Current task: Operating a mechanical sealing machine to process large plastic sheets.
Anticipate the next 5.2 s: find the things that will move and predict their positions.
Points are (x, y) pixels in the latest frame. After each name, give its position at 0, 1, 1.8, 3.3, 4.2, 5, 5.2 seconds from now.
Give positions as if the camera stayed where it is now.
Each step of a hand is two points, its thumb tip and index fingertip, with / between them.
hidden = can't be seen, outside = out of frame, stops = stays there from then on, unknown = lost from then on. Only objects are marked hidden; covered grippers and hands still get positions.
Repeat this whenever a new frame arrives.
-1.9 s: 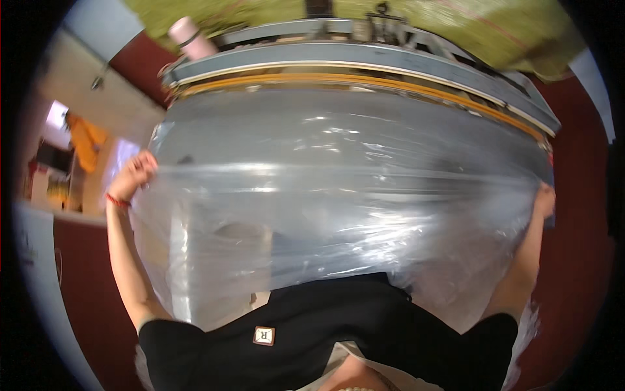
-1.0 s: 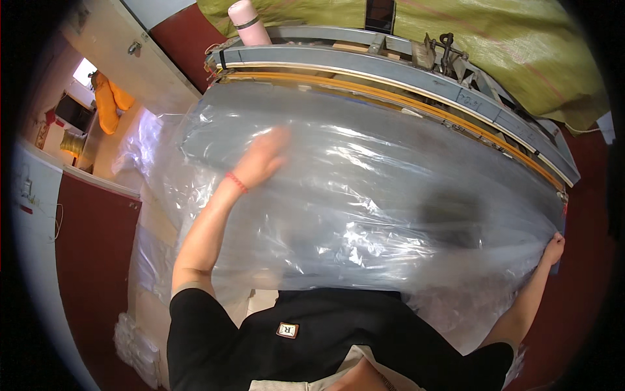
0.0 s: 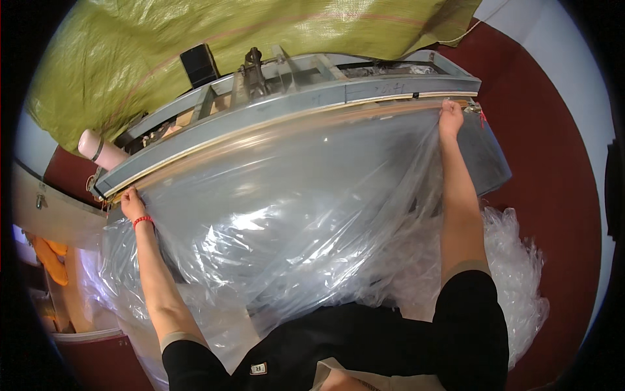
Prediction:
large clear plastic sheet: (303, 210) (243, 253) (283, 262) (297, 218) (331, 257) (262, 295) (246, 307)
left hand: (131, 187)/(133, 192) (114, 245)/(111, 246) (184, 258)/(164, 244) (125, 191)/(133, 188) (258, 323)/(260, 320) (211, 205)/(197, 197) (191, 206)/(186, 210)
right hand: (445, 101)/(445, 103) (295, 156)/(299, 142) (472, 149)/(472, 149) (449, 103)/(450, 105) (474, 115)/(473, 114) (237, 196)/(232, 174) (241, 223)/(221, 204)

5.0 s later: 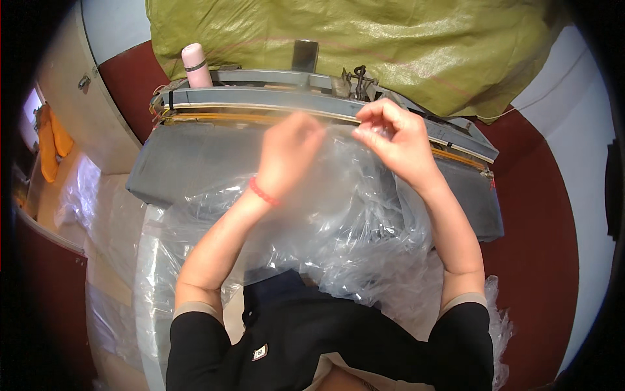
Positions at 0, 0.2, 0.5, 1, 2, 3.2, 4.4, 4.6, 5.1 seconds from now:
large clear plastic sheet: (327, 215) (321, 213) (304, 222) (328, 226) (277, 205) (398, 237) (313, 265) (301, 265) (293, 228)
left hand: (322, 137)/(314, 128) (308, 131)/(303, 132) (294, 140)/(287, 143) (254, 276)/(261, 277) (145, 141)/(137, 129) (435, 283)/(443, 261) (178, 234)/(199, 237) (168, 285)/(182, 281) (75, 149)/(73, 146)
right hand: (363, 131)/(367, 119) (387, 131)/(383, 118) (308, 143)/(302, 129) (448, 160)/(445, 159) (496, 203)/(498, 207) (489, 197)/(489, 201) stops

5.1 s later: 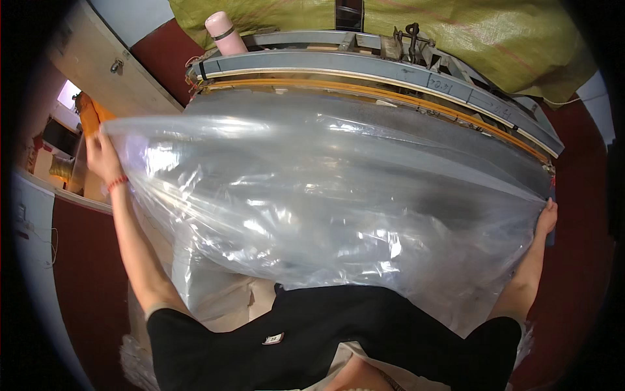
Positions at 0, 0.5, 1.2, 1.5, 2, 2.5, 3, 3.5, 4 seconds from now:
large clear plastic sheet: (327, 210) (346, 210) (346, 210) (346, 209) (353, 205) (360, 203) (387, 194) (396, 181) (397, 176)
left hand: (100, 135)/(98, 132) (250, 177)/(244, 153) (278, 152)/(273, 139) (276, 154)/(273, 147) (285, 128)/(279, 125) (305, 102)/(303, 99) (269, 74)/(268, 79) (241, 82)/(242, 85) (236, 84)/(238, 87)
right hand: (550, 197)/(549, 202) (554, 212)/(553, 219) (554, 214)/(554, 219) (555, 213)/(554, 219) (555, 215)/(554, 219) (559, 224)/(555, 227) (571, 208)/(569, 211) (534, 149)/(530, 153) (541, 157)/(541, 159)

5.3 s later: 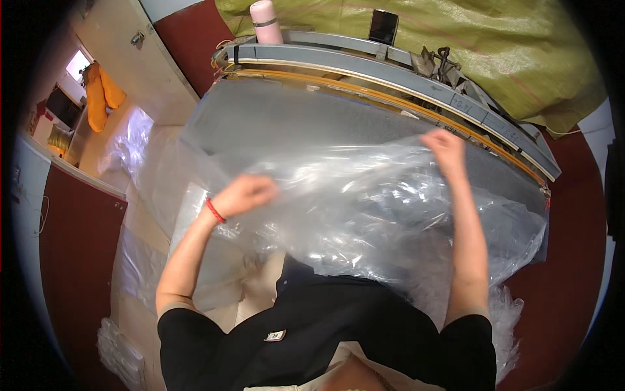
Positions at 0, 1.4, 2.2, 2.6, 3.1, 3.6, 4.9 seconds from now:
large clear plastic sheet: (356, 210) (354, 237) (338, 175) (357, 186) (445, 216) (461, 223) (431, 253)
left hand: (273, 195)/(275, 195) (227, 195)/(234, 179) (199, 105)/(191, 95) (222, 100)/(217, 94) (312, 91)/(312, 90) (473, 282)/(476, 275) (472, 285)/(478, 284)
right hand: (429, 141)/(431, 145) (550, 240)/(550, 246) (547, 240)/(545, 244) (548, 245)/(548, 251) (546, 234)/(547, 240) (544, 233)/(544, 235) (543, 229)/(545, 235)

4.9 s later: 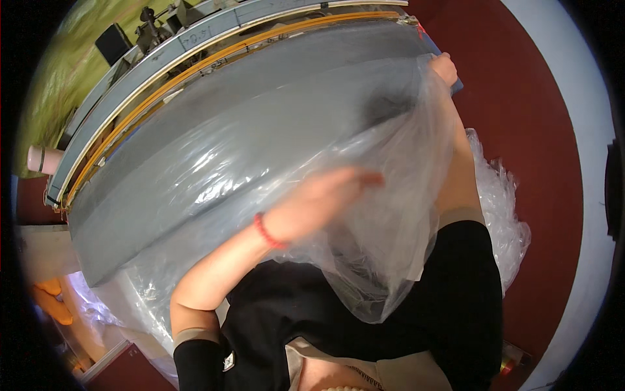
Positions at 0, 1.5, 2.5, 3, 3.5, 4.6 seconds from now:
large clear plastic sheet: (312, 186) (313, 196) (218, 233) (238, 226) (199, 227) (206, 212)
left hand: (360, 213)/(376, 196) (315, 209)/(321, 190) (111, 343)/(93, 333) (233, 269)/(232, 253) (105, 318)/(102, 309) (114, 241)/(103, 227)

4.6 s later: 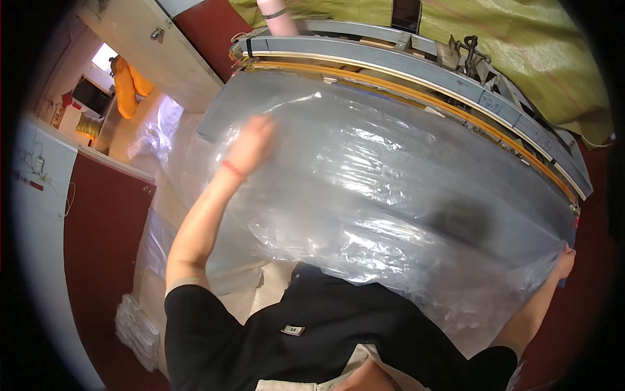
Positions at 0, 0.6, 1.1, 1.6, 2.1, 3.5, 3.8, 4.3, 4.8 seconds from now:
large clear plastic sheet: (366, 205) (366, 206) (375, 215) (436, 204) (437, 183) (354, 185) (338, 199) (363, 205) (393, 185)
left hand: (269, 138)/(274, 120) (268, 113)/(266, 116) (272, 125)/(269, 104) (248, 70)/(252, 71) (259, 65)/(258, 68) (274, 111)/(273, 112) (251, 151)/(248, 147) (176, 113)/(175, 110) (244, 93)/(228, 72)
right hand: (569, 243)/(569, 251) (569, 245)/(570, 251) (580, 284)/(578, 281) (586, 236)/(583, 242) (572, 195)/(571, 201) (399, 109)/(405, 82) (408, 134)/(411, 136) (582, 270)/(581, 272) (568, 265)/(568, 271)

